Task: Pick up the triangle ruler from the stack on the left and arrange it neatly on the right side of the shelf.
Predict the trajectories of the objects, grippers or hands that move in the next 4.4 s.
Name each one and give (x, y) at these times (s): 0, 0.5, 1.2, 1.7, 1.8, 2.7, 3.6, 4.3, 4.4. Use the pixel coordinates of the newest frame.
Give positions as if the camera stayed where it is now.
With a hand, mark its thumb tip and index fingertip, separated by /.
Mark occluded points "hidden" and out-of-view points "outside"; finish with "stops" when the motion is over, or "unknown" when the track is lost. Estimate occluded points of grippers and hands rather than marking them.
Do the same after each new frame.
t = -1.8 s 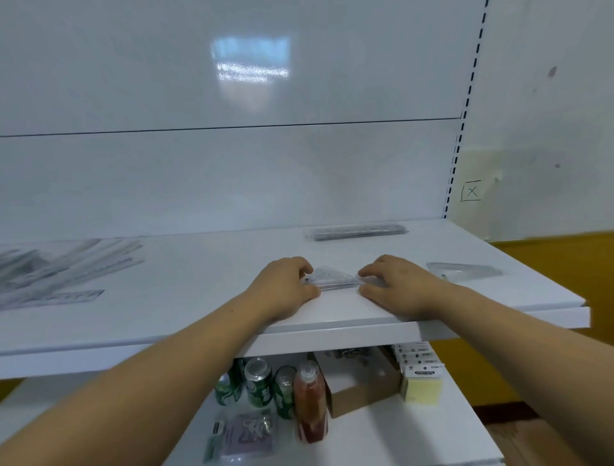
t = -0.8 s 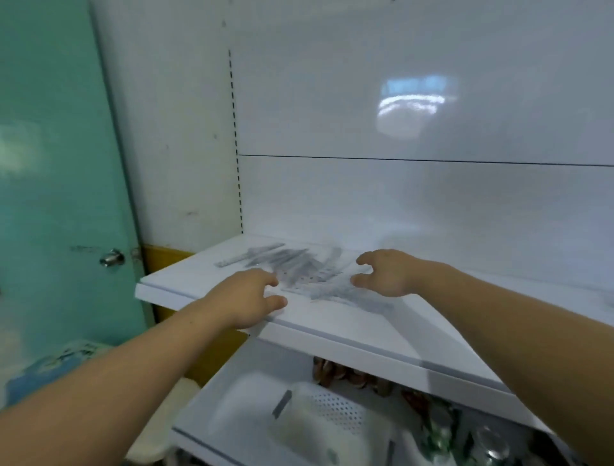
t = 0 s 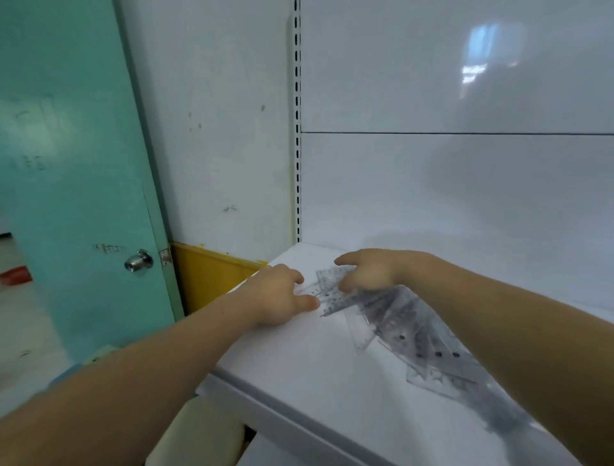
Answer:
clear triangle ruler with black numbers: (331, 280) (341, 260) (428, 278) (478, 257) (501, 258) hidden hidden hidden outside
clear plastic triangle ruler: hidden hidden (362, 302) (382, 276) (397, 279) hidden hidden outside outside
left hand: (319, 299)/(302, 277) (315, 287)/(314, 272) (353, 306)/(350, 286) (367, 260)/(373, 258) (388, 282)/(391, 261) unknown
right hand: (336, 286)/(334, 259) (351, 263)/(357, 269) (440, 285)/(439, 258) (498, 274)/(503, 236) (524, 278)/(532, 239) unknown

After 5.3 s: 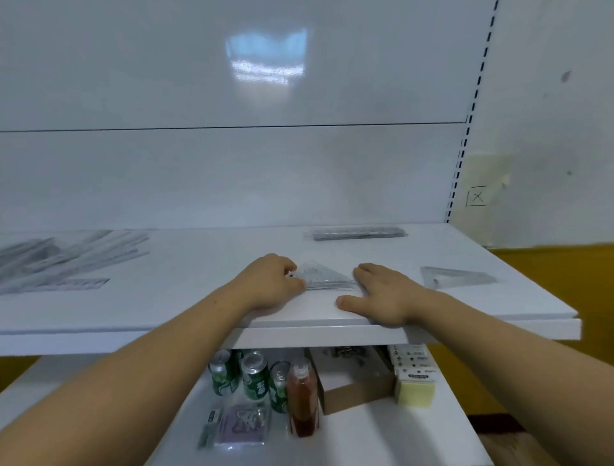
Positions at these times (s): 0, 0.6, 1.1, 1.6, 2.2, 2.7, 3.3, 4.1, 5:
clear triangle ruler with black dot: hidden hidden hidden hidden hidden outside (28, 233) (20, 205) (273, 349)
clear triangle ruler with black numbers: hidden hidden hidden hidden outside outside outside outside (178, 287)
left hand: (306, 278)/(295, 263) (311, 284)/(301, 266) (274, 267)/(266, 249) outside outside outside outside outside (159, 290)/(185, 258)
right hand: (335, 297)/(356, 288) (324, 289)/(329, 259) (288, 248)/(292, 231) (64, 257)/(89, 235) outside outside/(10, 229) (24, 233)/(43, 205) (14, 217)/(39, 193) (257, 371)/(312, 324)

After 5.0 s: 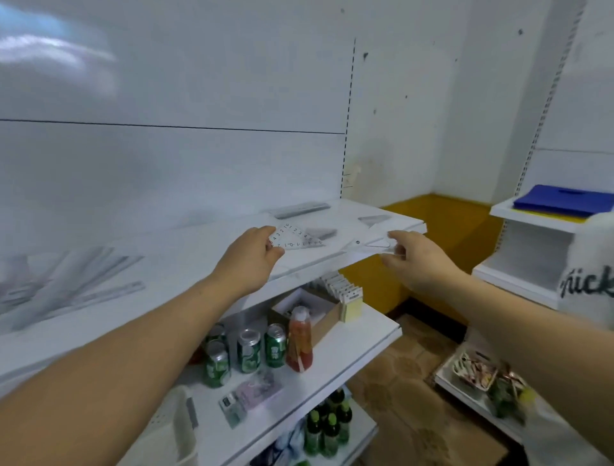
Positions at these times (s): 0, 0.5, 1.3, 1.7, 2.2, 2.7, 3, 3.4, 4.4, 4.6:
clear triangle ruler with black dot: (374, 245) (348, 225) (319, 232) hidden hidden hidden hidden hidden hidden hidden
clear triangle ruler with black numbers: (293, 238) (291, 214) (298, 215) (322, 227) (323, 230) hidden hidden hidden hidden hidden
left hand: (281, 243)/(275, 223) (282, 217)/(272, 208) (292, 218)/(278, 214) (316, 227)/(301, 224) (316, 226)/(295, 222) (147, 275)/(114, 264) outside outside outside outside
right hand: (380, 251)/(387, 227) (350, 227)/(352, 211) (333, 234)/(330, 215) (344, 238)/(340, 225) (342, 233)/(337, 224) (194, 224)/(196, 207) (14, 268)/(25, 242) outside outside outside

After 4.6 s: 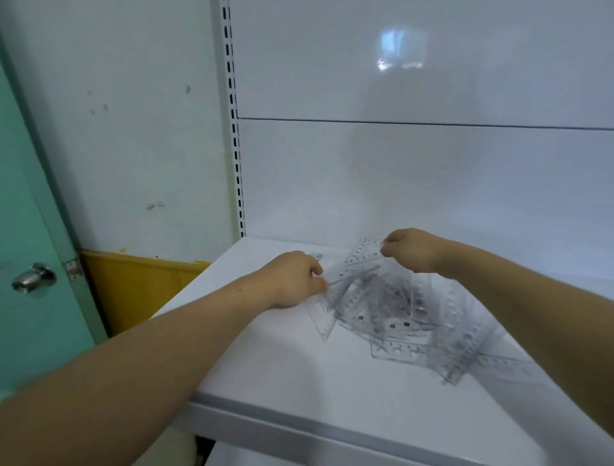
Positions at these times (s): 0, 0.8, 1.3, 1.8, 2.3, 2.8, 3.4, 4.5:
clear triangle ruler with black numbers: (366, 253) (378, 253) (389, 240) (454, 230) outside outside outside outside
clear plastic triangle ruler: hidden (345, 280) (341, 270) (362, 261) outside outside outside outside
left hand: (327, 281)/(319, 269) (331, 282)/(332, 272) (313, 272)/(319, 274) (353, 265)/(341, 250) outside outside outside outside
right hand: (383, 248)/(382, 246) (386, 250)/(396, 238) (397, 247)/(404, 227) (464, 249)/(480, 210) outside unknown

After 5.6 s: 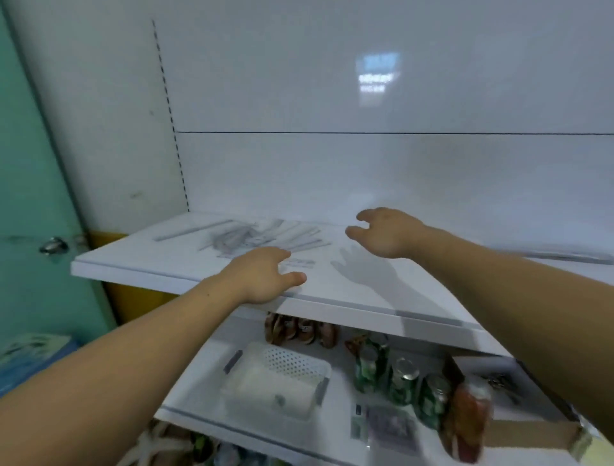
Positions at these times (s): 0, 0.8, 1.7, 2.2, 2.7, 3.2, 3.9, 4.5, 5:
clear straight ruler: (192, 231) (192, 231) (197, 225) (197, 225) (167, 218) (181, 197) (354, 229) (525, 257) (514, 243)
clear triangle ruler with black dot: hidden hidden (225, 223) (223, 226) (211, 231) (224, 205) (411, 250) (594, 320) (540, 283)
left hand: (306, 272)/(292, 247) (177, 232)/(174, 221) (176, 232)/(177, 233) (177, 230)/(174, 225) (148, 225)/(146, 229) (167, 208)/(168, 200) (325, 232)/(326, 221) (476, 258)/(466, 247) (476, 244)/(466, 239)
right hand: (346, 226)/(357, 212) (217, 226)/(234, 216) (230, 219)/(240, 211) (221, 226)/(236, 215) (212, 222)/(227, 211) (222, 209)/(241, 190) (417, 257)/(445, 228) outside (553, 283)/(555, 263)

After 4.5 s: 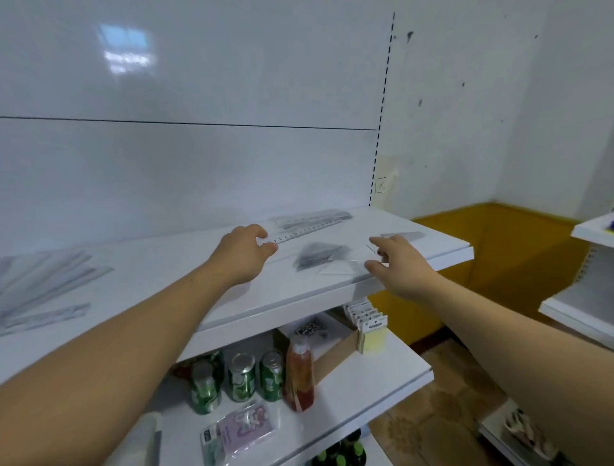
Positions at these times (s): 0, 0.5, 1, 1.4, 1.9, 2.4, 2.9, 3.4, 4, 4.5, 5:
clear straight ruler: (307, 229) (297, 218) (310, 217) (317, 216) (320, 215) (321, 215) (333, 214) (333, 214) hidden hidden hidden
clear triangle ruler with black dot: (353, 262) (320, 245) (320, 249) (322, 248) (322, 248) (322, 248) (322, 248) hidden hidden hidden hidden
left hand: (275, 240)/(265, 232) (272, 226)/(263, 223) (285, 228)/(273, 224) (294, 223)/(285, 218) (297, 218)/(288, 215) (298, 223)/(280, 208) (272, 262)/(249, 253) (128, 300)/(100, 282) outside outside outside
right hand: (364, 257)/(369, 232) (327, 242)/(325, 227) (326, 249)/(320, 235) (347, 258)/(350, 246) (345, 260)/(345, 236) (346, 259)/(345, 237) (339, 236)/(337, 223) (164, 242)/(179, 217) outside outside outside

